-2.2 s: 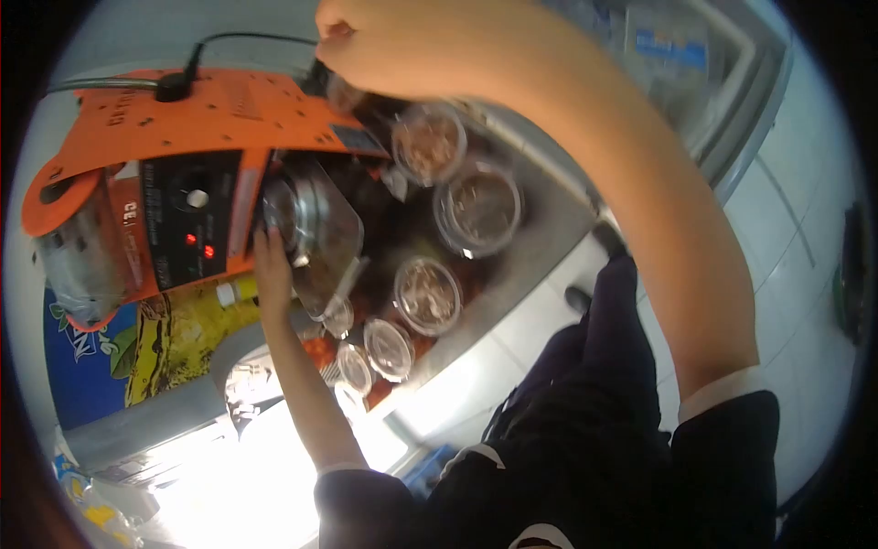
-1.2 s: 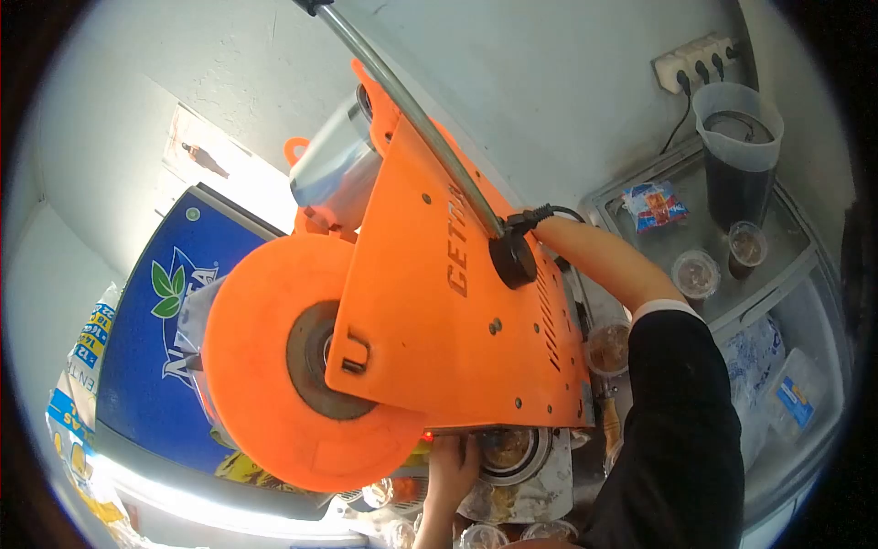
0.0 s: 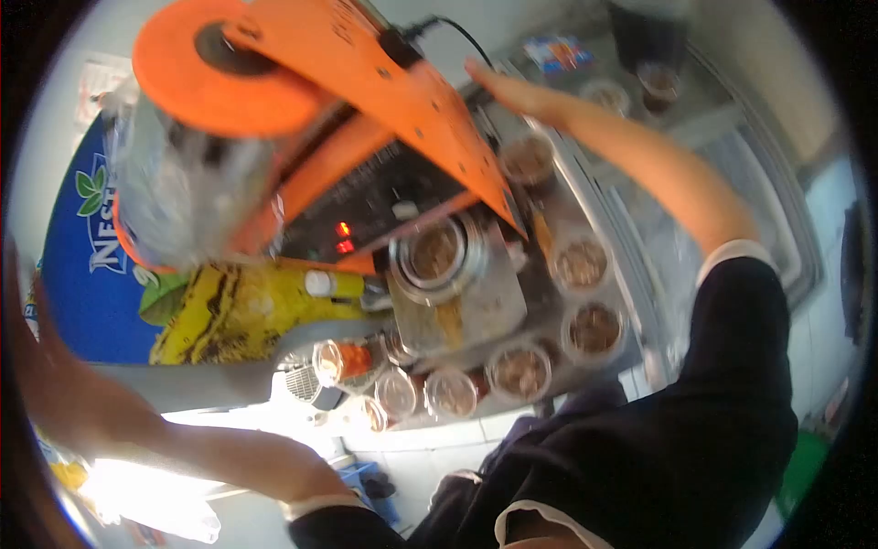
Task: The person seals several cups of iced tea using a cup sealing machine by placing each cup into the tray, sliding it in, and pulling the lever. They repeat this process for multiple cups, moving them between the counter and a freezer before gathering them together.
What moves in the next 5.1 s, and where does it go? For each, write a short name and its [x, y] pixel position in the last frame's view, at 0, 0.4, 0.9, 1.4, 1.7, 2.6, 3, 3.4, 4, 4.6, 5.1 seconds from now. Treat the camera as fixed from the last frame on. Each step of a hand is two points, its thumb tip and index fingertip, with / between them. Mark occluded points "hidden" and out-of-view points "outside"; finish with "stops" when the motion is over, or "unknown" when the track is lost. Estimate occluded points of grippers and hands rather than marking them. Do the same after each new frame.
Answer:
metal sliding cup tray: [450, 281] [450, 281] [450, 281] [453, 291] [437, 252] hidden hidden hidden [409, 296] [452, 290] [461, 315]
metal sealer lever with black grip: outside outside outside outside outside outside outside [398, 236] hidden hidden hidden
roll of sealing film: [192, 165] [142, 93] [153, 100] [177, 106] [194, 131] [190, 123] [208, 120] [228, 118] [217, 163] stops
plastic cup of iced tea: [434, 254] hidden hidden hidden hidden hidden hidden hidden hidden [406, 289] [418, 306]
left hand: [33, 243]/[31, 213] [109, 85]/[103, 76] [135, 105]/[101, 94] [196, 95]/[168, 28] [218, 114]/[195, 31] [231, 197]/[122, 97] unknown
right hand: [464, 66]/[463, 72] [608, 499]/[610, 470] [564, 489]/[565, 472] [451, 382]/[463, 348] [458, 321]/[447, 308] unknown

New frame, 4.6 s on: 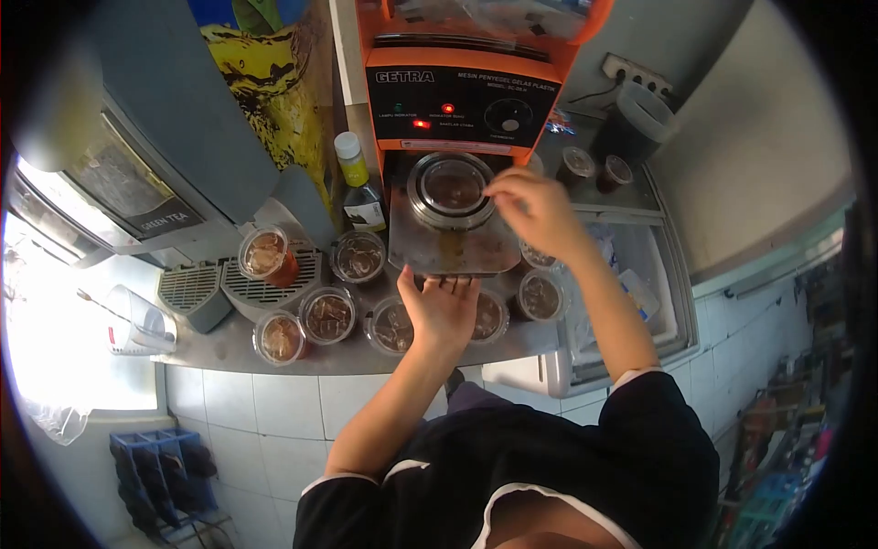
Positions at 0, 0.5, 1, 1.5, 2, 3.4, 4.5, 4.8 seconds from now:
metal sliding cup tray: [453, 220] [453, 243] [445, 250] [456, 232] stops
plastic cup of iced tea: [451, 187] [447, 207] [444, 204] [653, 199] [653, 186] [452, 522] [200, 473] [165, 433]
plastic cup of iced tea: [615, 173] [615, 173] [615, 173] [617, 175] [619, 176] [367, 470] [222, 392] [213, 371]
left hand: [405, 262]/[447, 249] [398, 293]/[440, 276] [405, 241]/[440, 226] [464, 310]/[416, 255] [631, 188]/[619, 150] [394, 497]/[345, 445] [229, 414]/[189, 364] [209, 396]/[186, 347]
right hand: [498, 199]/[486, 179] [435, 230]/[438, 180] [429, 224]/[436, 171] [650, 202]/[651, 168] [646, 178]/[657, 166] [478, 532]/[418, 531] [227, 443]/[193, 420] [165, 446]/[134, 417]

